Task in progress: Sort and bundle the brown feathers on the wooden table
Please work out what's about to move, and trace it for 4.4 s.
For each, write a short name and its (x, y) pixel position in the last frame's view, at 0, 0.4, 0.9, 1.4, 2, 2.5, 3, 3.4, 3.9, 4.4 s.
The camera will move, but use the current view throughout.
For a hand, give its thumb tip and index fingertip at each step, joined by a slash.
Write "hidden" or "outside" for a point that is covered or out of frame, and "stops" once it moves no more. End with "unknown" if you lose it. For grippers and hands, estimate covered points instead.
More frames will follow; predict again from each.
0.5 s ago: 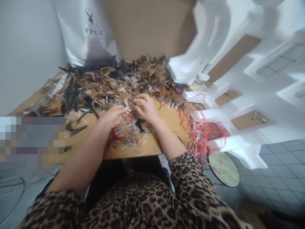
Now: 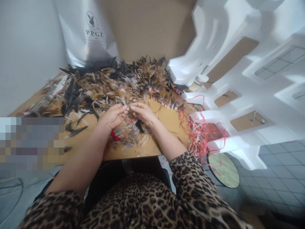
small bunch of brown feathers: (125, 105) (127, 106) (129, 107) (128, 108) (117, 100) (117, 100) (123, 100) (124, 103) stops
single brown feather: hidden hidden hidden hidden hidden (128, 100) (136, 95) (131, 99) (128, 102) hidden
left hand: (128, 108)/(125, 109) (130, 109)/(129, 109) (132, 111)/(131, 111) (132, 111)/(131, 112) (119, 102)/(118, 102) (119, 102)/(118, 102) (122, 104)/(121, 105) (126, 108)/(126, 106) (125, 106)/(125, 105) (127, 107)/(127, 107)
right hand: (131, 108)/(130, 107) (132, 107)/(133, 108) (131, 107)/(134, 109) (132, 106)/(133, 109) (139, 104)/(139, 105) (131, 105)/(128, 103) (138, 93)/(140, 94) (132, 97)/(133, 98) (129, 103)/(130, 104) (128, 103)/(130, 104)

